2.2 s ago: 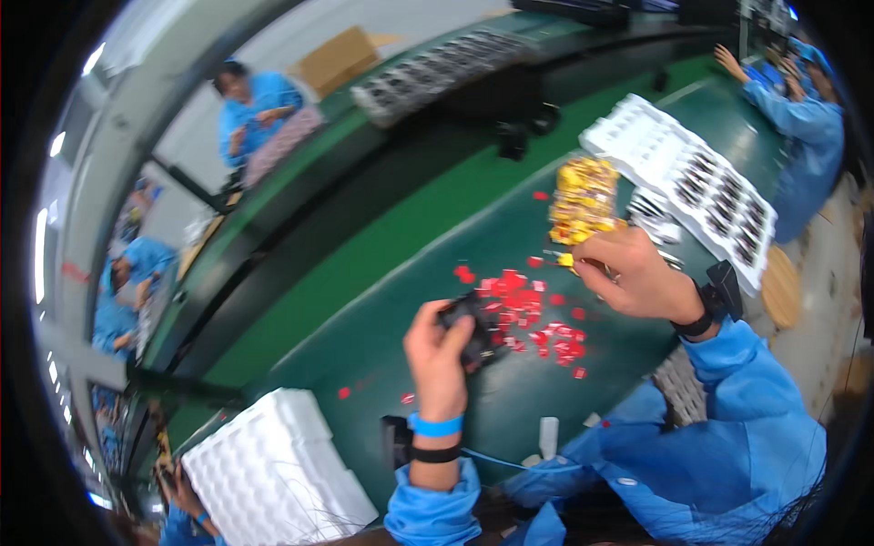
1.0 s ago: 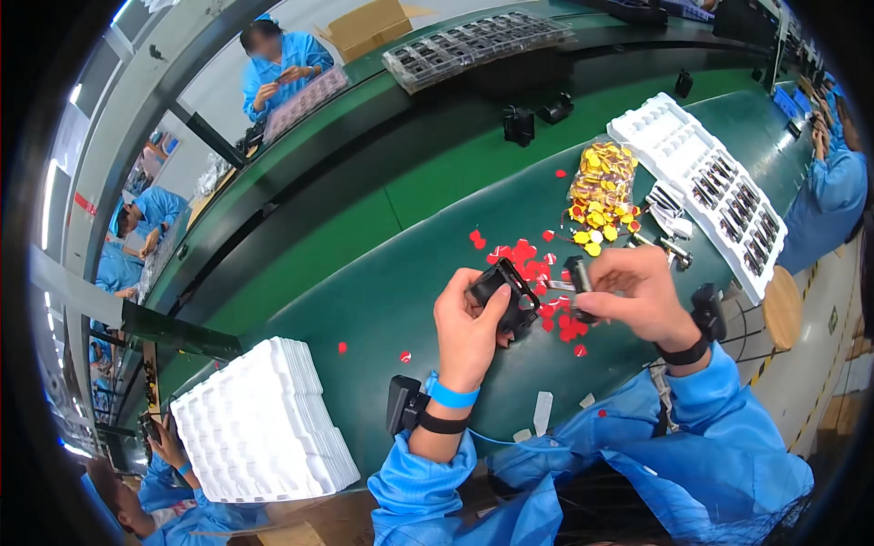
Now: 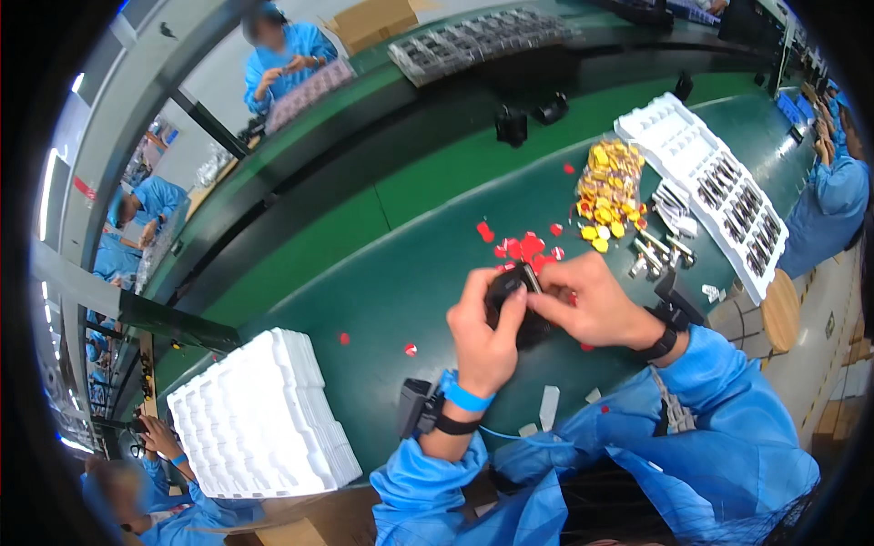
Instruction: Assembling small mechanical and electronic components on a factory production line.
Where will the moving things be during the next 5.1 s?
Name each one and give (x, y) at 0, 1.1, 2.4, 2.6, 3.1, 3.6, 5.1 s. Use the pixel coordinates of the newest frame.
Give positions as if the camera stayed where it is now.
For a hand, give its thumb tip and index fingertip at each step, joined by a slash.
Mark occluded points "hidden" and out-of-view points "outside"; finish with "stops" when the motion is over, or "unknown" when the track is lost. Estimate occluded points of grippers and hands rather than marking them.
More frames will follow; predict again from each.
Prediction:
black plastic housing: (515, 303) (404, 190) stops
yellow adhesive disc: hidden hidden (544, 230) (524, 270) (511, 273) (490, 285) (574, 163)
left hand: (521, 287)/(508, 284) (460, 273)/(462, 274) (506, 280)/(508, 283) (513, 277)/(527, 290) (507, 279)/(518, 288) (493, 292)/(495, 298) (435, 195)/(433, 190)
right hand: (533, 301)/(552, 300) (638, 192)/(646, 201) (559, 228)/(562, 224) (539, 264)/(532, 262) (521, 276)/(518, 289) (501, 281)/(506, 298) (580, 167)/(583, 180)

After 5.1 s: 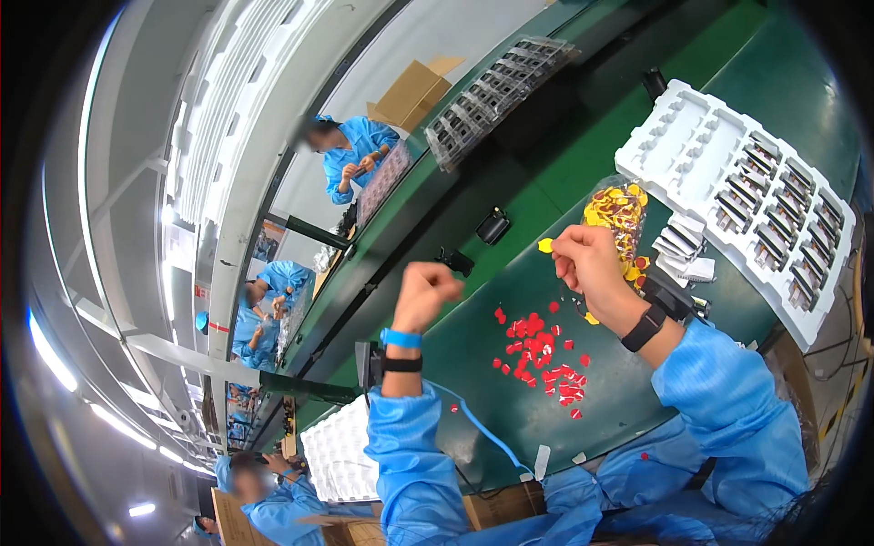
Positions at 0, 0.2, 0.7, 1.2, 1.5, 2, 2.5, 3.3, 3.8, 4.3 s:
black plastic housing: (455, 261) (455, 261) (473, 310) (494, 363) (487, 366) (480, 369) (491, 364) (504, 354) stops
yellow adhesive disc: (546, 246) (546, 248) (526, 287) (522, 371) (521, 372) (512, 382) (487, 374) (483, 365) stops
left hand: (455, 292)/(451, 290) (436, 255)/(429, 260) (477, 303)/(487, 313) (540, 377)/(534, 360) (536, 377)/(525, 371) (508, 385)/(518, 370) (480, 376)/(487, 361) (469, 357)/(481, 342) (483, 362)/(480, 355) (474, 363)/(488, 347)
right hand: (556, 246)/(558, 260) (554, 247)/(556, 260) (534, 281)/(542, 293) (529, 368)/(533, 364) (525, 369)/(534, 365) (511, 381)/(503, 354) (492, 387)/(494, 358) (498, 371)/(501, 352) stops

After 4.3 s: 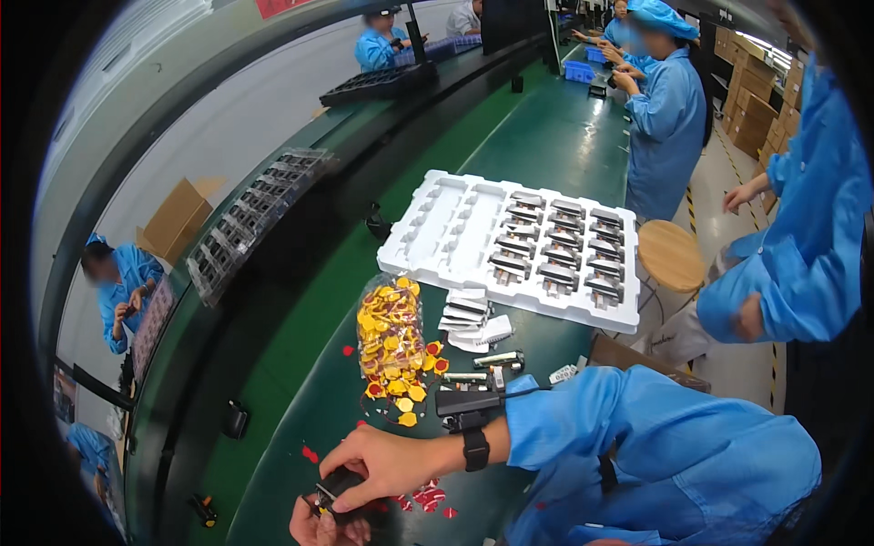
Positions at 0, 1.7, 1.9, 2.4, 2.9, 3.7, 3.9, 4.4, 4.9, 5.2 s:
black plastic housing: (337, 487) (321, 488) (315, 492) (325, 480) (329, 489) (333, 501) (334, 498) (335, 508) (330, 512) (327, 521)
metal roller with ribbon cable: hidden hidden hidden (503, 346) (400, 388) (336, 466) (341, 461) (339, 479) (335, 473) (334, 472)
left hand: (312, 511)/(316, 490) (334, 503)/(325, 494) (331, 494)/(323, 490) (344, 500)/(334, 494) (336, 477)/(323, 501) (336, 492)/(334, 484) (328, 488)/(326, 492) (333, 487)/(330, 494) stops
right hand: (344, 510)/(335, 487) (340, 476)/(329, 457) (409, 399)/(410, 391) (517, 354)/(524, 340) (404, 408)/(425, 386) (328, 463)/(342, 469) (336, 465)/(357, 463) (346, 490)/(363, 477) (340, 481)/(356, 476) (341, 479)/(354, 478)

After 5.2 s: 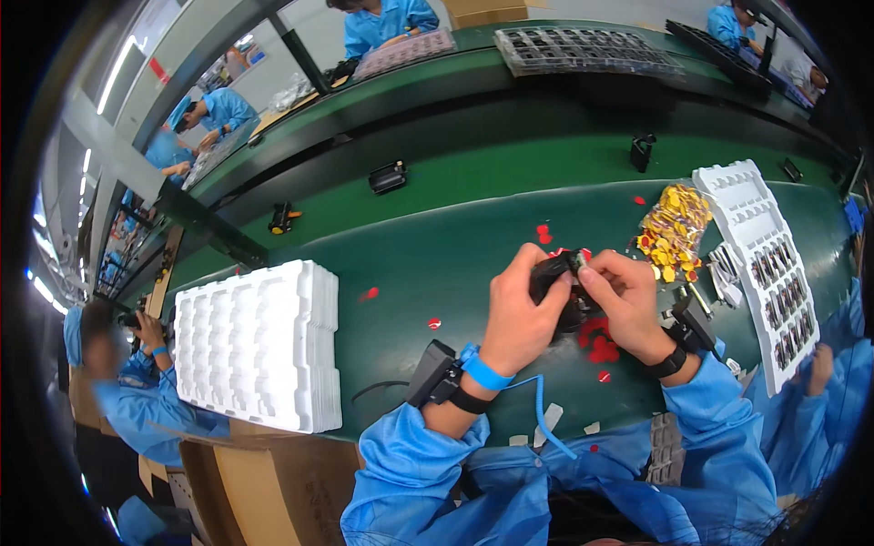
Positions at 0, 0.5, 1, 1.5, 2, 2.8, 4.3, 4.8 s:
black plastic housing: (560, 289) (561, 295) (516, 321) (468, 343) (496, 161) (522, 141) stops
left hand: (571, 273)/(553, 279) (571, 273)/(554, 280) (577, 274)/(562, 267) (584, 271)/(562, 258) (525, 253)/(518, 254) (517, 253)/(512, 260) (548, 274)/(562, 282) (549, 283)/(558, 284)
right hand: (584, 273)/(586, 283) (583, 275)/(592, 281) (591, 277)/(599, 284) (589, 271)/(602, 277) (522, 154)/(539, 156) (642, 247)/(649, 246) (579, 273)/(575, 270) (583, 270)/(575, 267)

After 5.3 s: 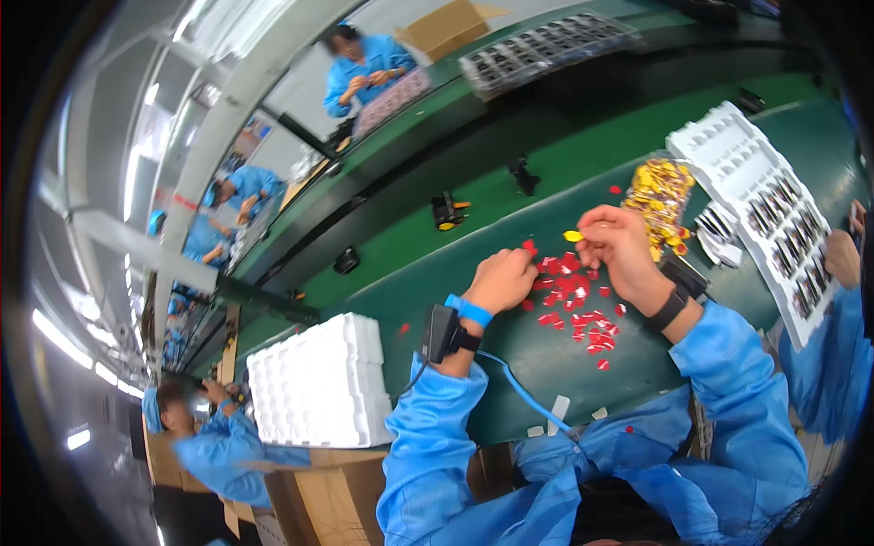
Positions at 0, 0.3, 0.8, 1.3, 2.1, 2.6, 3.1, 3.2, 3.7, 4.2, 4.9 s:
black plastic housing: (347, 259) (347, 259) (413, 269) (509, 282) (526, 296) (540, 297) (552, 329) (540, 319) (531, 312) (503, 314) (514, 305)
metal roller with ribbon cable: hidden hidden hidden hidden hidden hidden (696, 274) (696, 269) (695, 251) (537, 287) (540, 285)
yellow adhesive disc: (574, 236) (572, 226) (562, 239) (547, 259) (539, 312) (541, 308) hidden hidden hidden hidden hidden
left hand: (534, 267)/(523, 270) (400, 229)/(396, 234) (350, 240)/(342, 242) (521, 297)/(523, 291) (556, 324)/(552, 315) (534, 314)/(539, 304) (544, 317)/(550, 310) (536, 305)/(538, 305) (544, 299)/(547, 295) (548, 292)/(532, 301) (544, 301)/(534, 302)
right hand: (587, 230)/(583, 227) (586, 223)/(582, 219) (573, 243)/(574, 241) (564, 263)/(563, 268) (564, 317)/(568, 312) (547, 323)/(535, 282) (577, 367)/(577, 288) (644, 300)/(653, 277) (693, 259)/(713, 262) (556, 292)/(571, 292) (549, 301)/(565, 299)

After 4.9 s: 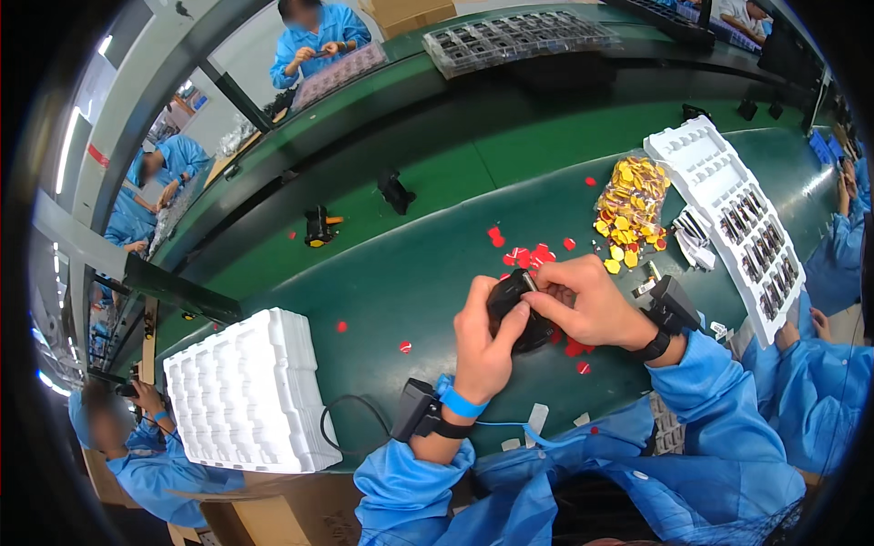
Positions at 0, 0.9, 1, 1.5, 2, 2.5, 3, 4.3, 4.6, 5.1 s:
black plastic housing: (520, 308) (486, 160) stops
black plastic housing: (396, 192) (396, 192) (396, 192) (396, 192) (396, 192) (396, 192) (396, 192) (331, 217) (363, 199) (515, 274)
yellow adhesive disc: hidden hidden hidden hidden (541, 283) (535, 290) (569, 232) (566, 212) (566, 224) (551, 275)
left hand: (521, 301)/(508, 301) (501, 278)/(496, 285) (491, 283)/(488, 290) (502, 290)/(497, 300) (516, 289)/(532, 313) (526, 302)/(540, 310) (532, 315)/(527, 316) (324, 204)/(320, 226) (367, 198)/(373, 205) (539, 293)/(531, 284)
right hand: (528, 300)/(545, 299) (520, 128)/(536, 128) (535, 125)/(544, 123) (613, 270)/(624, 264) (547, 290)/(545, 279) (550, 294)/(534, 281) (583, 229)/(581, 227) (579, 214)/(572, 212) (575, 225)/(572, 228) (565, 269)/(564, 273)

